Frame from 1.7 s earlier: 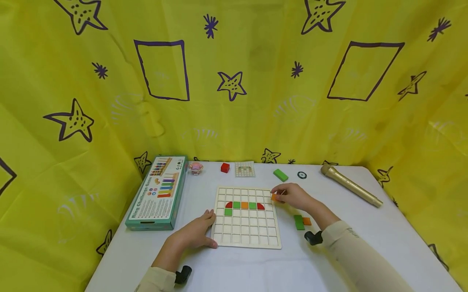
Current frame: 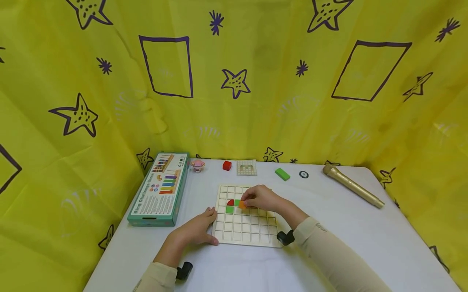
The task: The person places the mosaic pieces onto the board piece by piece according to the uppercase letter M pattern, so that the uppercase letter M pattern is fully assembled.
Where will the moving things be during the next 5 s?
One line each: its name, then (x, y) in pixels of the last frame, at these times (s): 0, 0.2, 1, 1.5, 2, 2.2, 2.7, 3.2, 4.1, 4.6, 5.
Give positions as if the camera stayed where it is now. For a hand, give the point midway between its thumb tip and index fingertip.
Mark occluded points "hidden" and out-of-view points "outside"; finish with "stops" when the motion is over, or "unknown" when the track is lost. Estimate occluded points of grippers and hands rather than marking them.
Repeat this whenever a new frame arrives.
orange square mosaic tile: (243, 205) (238, 208) (230, 216) stops
right hand: (246, 204) (242, 206) (234, 214) (233, 216) (234, 219) (234, 219) (234, 218) (240, 215) (265, 206) (278, 205) (285, 206)

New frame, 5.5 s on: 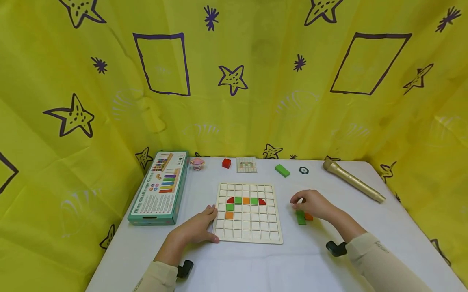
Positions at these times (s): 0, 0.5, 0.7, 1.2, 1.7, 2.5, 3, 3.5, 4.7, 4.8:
green square mosaic tile: (300, 214) (300, 214) (300, 214) (300, 213) (300, 213) (289, 207) (278, 203) (267, 203) (247, 208) (247, 208)
right hand: (295, 206) (302, 214) (303, 215) (303, 215) (304, 215) (293, 205) (281, 201) (270, 200) (251, 205) (250, 205)

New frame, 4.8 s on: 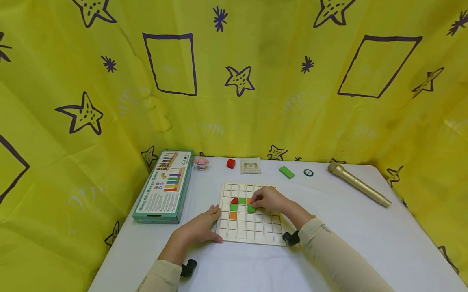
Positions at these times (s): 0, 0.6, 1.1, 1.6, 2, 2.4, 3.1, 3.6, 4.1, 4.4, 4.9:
right hand: (254, 206) (253, 210) (253, 210) (258, 208) (266, 205) (275, 204) (291, 205) (299, 210) (305, 220) (307, 225) (307, 226)

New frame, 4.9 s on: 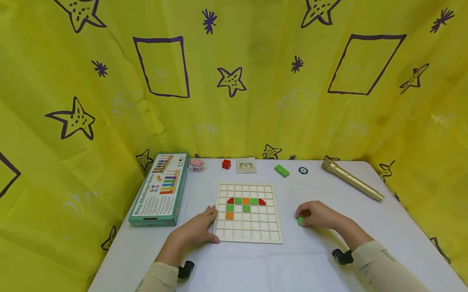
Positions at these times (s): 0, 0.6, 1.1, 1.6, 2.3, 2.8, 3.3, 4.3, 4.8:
green square mosaic tile: (301, 221) (301, 221) (296, 218) (288, 211) (274, 207) (265, 208) stops
right hand: (303, 223) (304, 223) (300, 218) (291, 210) (277, 204) (268, 206) (266, 207) (270, 206) (283, 204)

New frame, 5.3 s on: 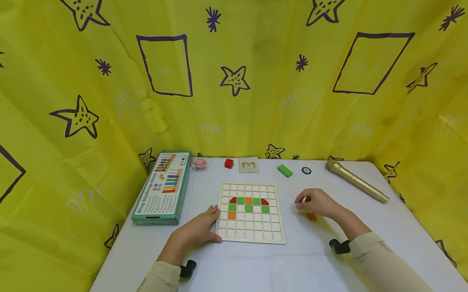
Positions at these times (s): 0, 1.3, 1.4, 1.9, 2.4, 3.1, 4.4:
orange square mosaic tile: (312, 217) (312, 216) (312, 216) (311, 217) (301, 212) (282, 211) (266, 217)
right hand: (300, 206) (314, 218) (314, 218) (314, 216) (304, 210) (285, 209) (270, 216)

